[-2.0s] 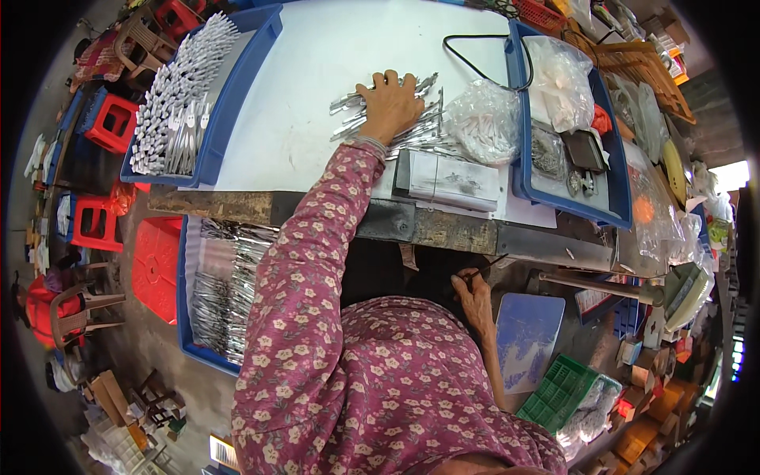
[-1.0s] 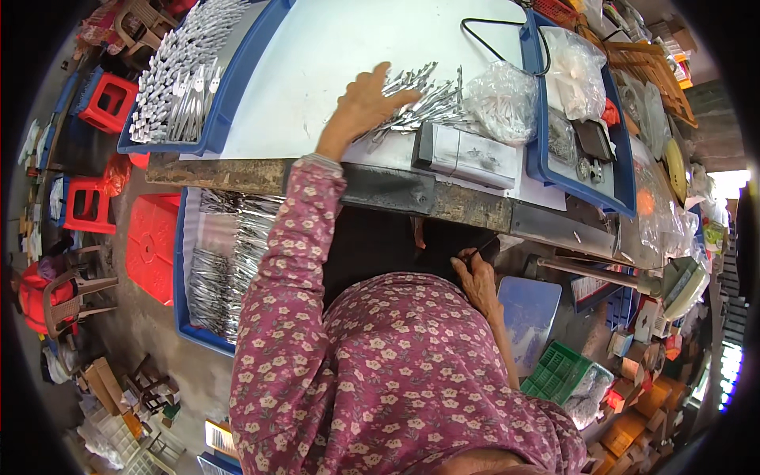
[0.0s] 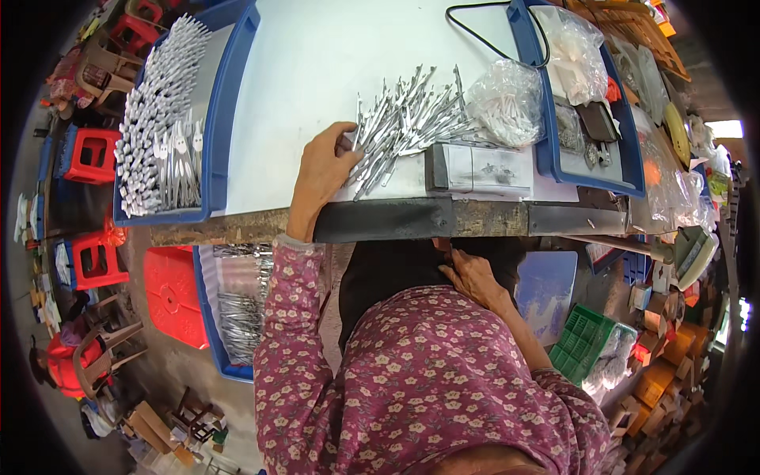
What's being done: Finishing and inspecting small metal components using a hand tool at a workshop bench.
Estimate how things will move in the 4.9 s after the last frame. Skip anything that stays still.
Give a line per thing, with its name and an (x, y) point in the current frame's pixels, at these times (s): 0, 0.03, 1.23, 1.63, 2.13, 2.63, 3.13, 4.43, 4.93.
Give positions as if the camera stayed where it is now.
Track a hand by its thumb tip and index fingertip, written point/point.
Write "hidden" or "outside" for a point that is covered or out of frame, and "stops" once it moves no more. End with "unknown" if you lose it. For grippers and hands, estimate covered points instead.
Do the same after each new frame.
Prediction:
dark-handled screwdriver: hidden hidden (490, 90) (499, 87) (534, 121) (547, 145) (533, 145) (481, 224) (485, 218)
slim metal part: hidden hidden hidden (351, 158) (435, 169) (478, 186) (482, 182) (475, 192) (478, 188)
left hand: (357, 151)/(353, 128) (356, 154)/(353, 128) (344, 157)/(341, 148) (343, 160)/(345, 148) (412, 178)/(421, 164) (453, 190)/(467, 178) (459, 182)/(482, 165) (476, 196)/(499, 163) (478, 192)/(500, 155)
right hand: (444, 267)/(452, 258) (442, 268)/(450, 257) (498, 104)/(500, 103) (500, 100)/(505, 101) (515, 138)/(513, 135) (527, 167)/(522, 134) (517, 161)/(514, 148) (497, 210)/(494, 201) (505, 206)/(494, 196)

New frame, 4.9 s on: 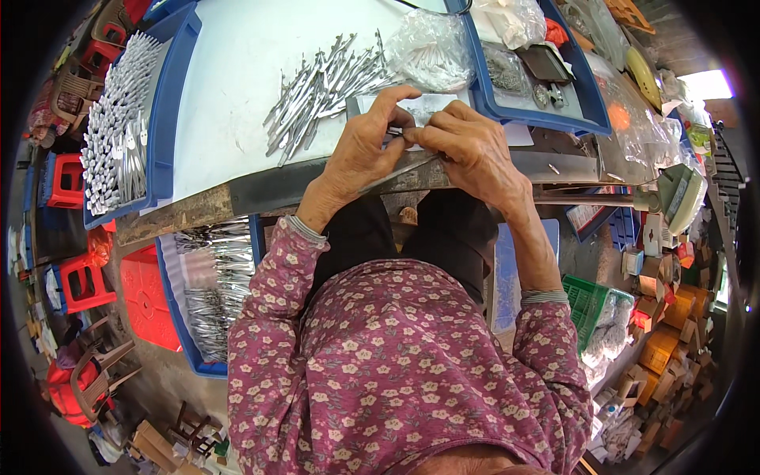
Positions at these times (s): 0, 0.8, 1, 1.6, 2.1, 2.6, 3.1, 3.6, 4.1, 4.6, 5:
dark-handled screwdriver: (416, 164) (461, 77) (447, 80) (471, 81) (501, 95) (459, 45) (408, 50) (410, 54) (414, 53) (470, 54) (484, 70)
slim metal part: (401, 132) (403, 117) (402, 117) (404, 118) (415, 116) (406, 107) (254, 101) (221, 113) stops
slim metal part: hidden hidden hidden hidden hidden hidden hidden hidden hidden (286, 89) (411, 122)
left hand: (404, 138)/(417, 93) (390, 119)/(388, 115) (392, 119)/(389, 116) (390, 121)/(387, 118) (391, 119)/(390, 112) (379, 114)/(379, 108) (243, 120)/(240, 118) (232, 124)/(228, 117) (270, 115)/(268, 114) (281, 97)/(280, 92) (375, 114)/(379, 107)
right hand: (439, 149)/(419, 137) (415, 83)/(411, 65) (418, 93)/(418, 77) (430, 90)/(443, 88) (464, 92)/(468, 96) (450, 55)/(447, 49) (421, 62)/(411, 53) (427, 62)/(418, 55) (434, 62)/(431, 61) (448, 70)/(446, 67) (460, 90)/(455, 84)

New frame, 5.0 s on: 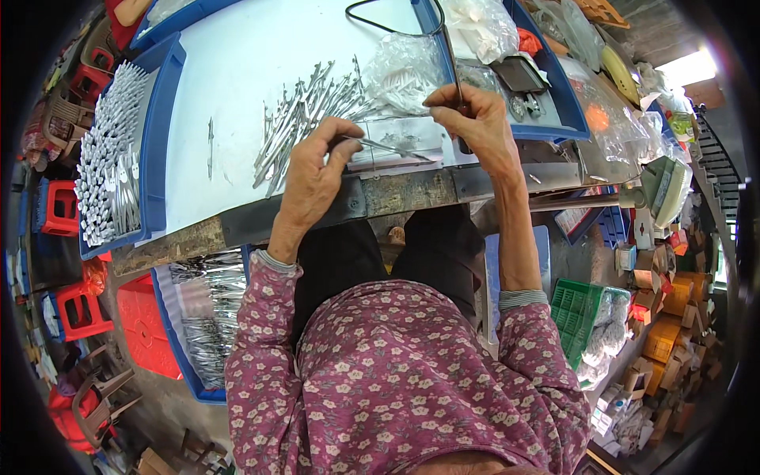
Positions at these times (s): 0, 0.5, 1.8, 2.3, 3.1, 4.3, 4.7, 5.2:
dark-handled screwdriver: (457, 90) (439, 114) (416, 179) (414, 146) (472, 95) (462, 97) (388, 74) (387, 78)
slim metal part: (389, 148) (430, 176) (392, 161) (383, 146) (387, 146) (401, 144) (260, 149) (229, 146)
left hand: (355, 143)/(359, 136) (405, 163)/(408, 157) (377, 154)/(382, 148) (366, 147)/(369, 143) (366, 151)/(365, 147) (381, 149)/(381, 143) (268, 145)/(267, 141) (229, 157)/(227, 152)
right hand: (435, 113)/(430, 106) (419, 143)/(415, 138) (422, 175)/(411, 164) (423, 148)/(405, 138) (403, 106)/(415, 96) (436, 100)/(441, 97) (402, 88)/(396, 82) (398, 87)/(398, 82)

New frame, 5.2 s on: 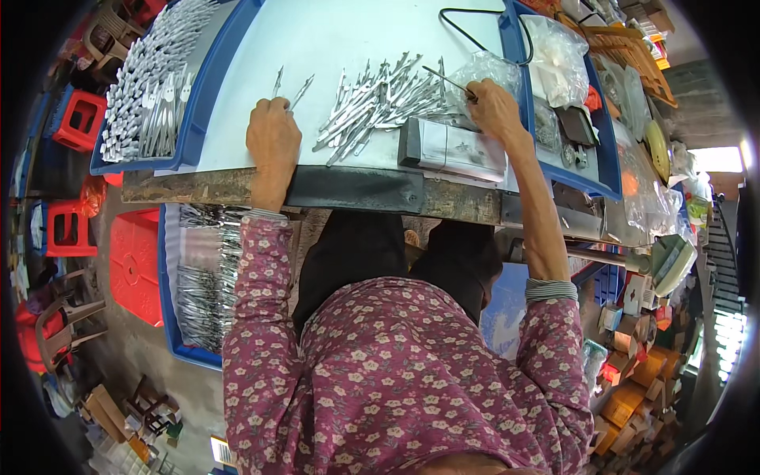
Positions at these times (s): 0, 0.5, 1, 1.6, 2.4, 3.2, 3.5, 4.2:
dark-handled screwdriver: (463, 89) (468, 91) (493, 83) (534, 123) (494, 193) (486, 161) (509, 125) (486, 142)
slim metal part: hidden hidden (335, 116) (395, 108) (473, 171) (461, 151) (457, 154) (453, 158)
left hand: (288, 112)/(287, 106) (332, 118)/(323, 118) (333, 123)/(323, 115) (372, 111)/(372, 104) (455, 158)/(460, 154) (436, 150)/(438, 147) stops
right hand: (472, 101)/(472, 97) (478, 103)/(480, 96) (487, 102)/(490, 95) (499, 136)/(503, 126) (485, 193)/(489, 179) (485, 161)/(478, 149) (473, 131)/(470, 117) (463, 147)/(481, 148)

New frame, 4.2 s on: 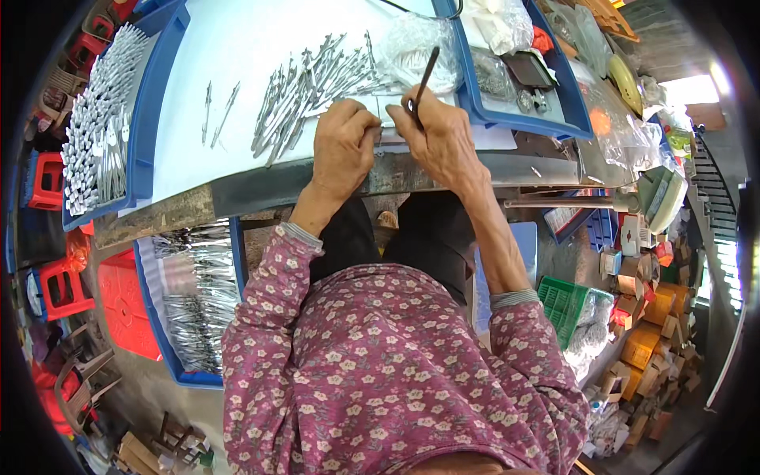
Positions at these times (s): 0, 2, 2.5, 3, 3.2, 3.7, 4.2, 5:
dark-handled screwdriver: (418, 97) (409, 59) (416, 58) (412, 57) (412, 58) (408, 59) (427, 52) (403, 168)
slim metal part: (389, 123) (225, 107) stops
slim metal part: hidden hidden hidden hidden (258, 103) (309, 107) (373, 124) (378, 143)
left hand: (374, 124)/(373, 122) (223, 122)/(219, 116) (264, 121)/(260, 118) (256, 128)/(253, 121) (247, 125)/(246, 115) (282, 126)/(287, 112) (341, 133)/(345, 118) (377, 151)/(388, 107)
right hand: (393, 109)/(414, 106) (420, 70)/(424, 68) (422, 69)/(430, 67) (417, 67)/(423, 69) (416, 71)/(421, 72) (415, 73)/(423, 71) (424, 67)/(429, 66) (417, 157)/(404, 145)

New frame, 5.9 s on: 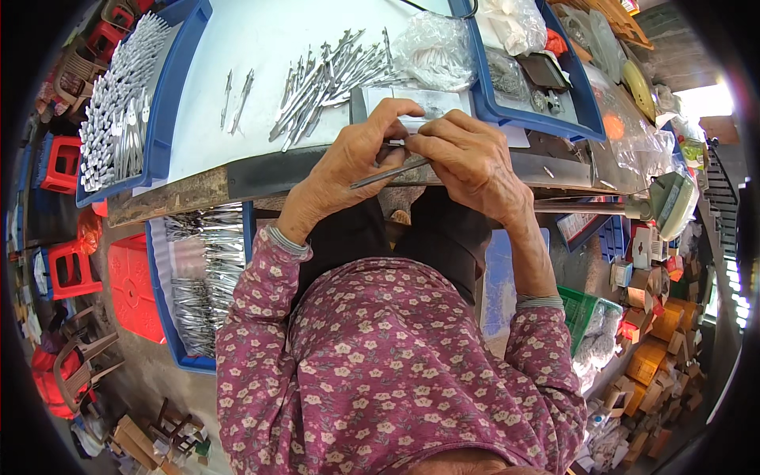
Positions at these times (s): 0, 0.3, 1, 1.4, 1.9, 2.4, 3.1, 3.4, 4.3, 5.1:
dark-handled screwdriver: (418, 164) (430, 162) (444, 119) (468, 79) (465, 65) (438, 80) (446, 95) (465, 94) (516, 97) (531, 86)
slim metal part: (399, 142) (405, 143) (411, 115) (412, 116) (409, 119) (403, 121) (408, 120) (406, 119) (415, 110) (420, 116)
left hand: (402, 151)/(418, 110) (408, 152)/(424, 110) (394, 121)/(392, 115) (388, 121)/(384, 118) (390, 123)/(388, 121) (393, 125)/(391, 122) (395, 124)/(391, 123) (390, 124)/(389, 122) (387, 115)/(382, 112) (388, 122)/(386, 119)
right hand: (432, 156)/(421, 147) (443, 157)/(427, 147) (452, 128)/(441, 115) (439, 94)/(439, 82) (434, 72)/(427, 56) (408, 94)/(411, 77) (409, 97)/(427, 87) (429, 99)/(442, 95) (474, 86)/(481, 87) (476, 69)/(489, 64)

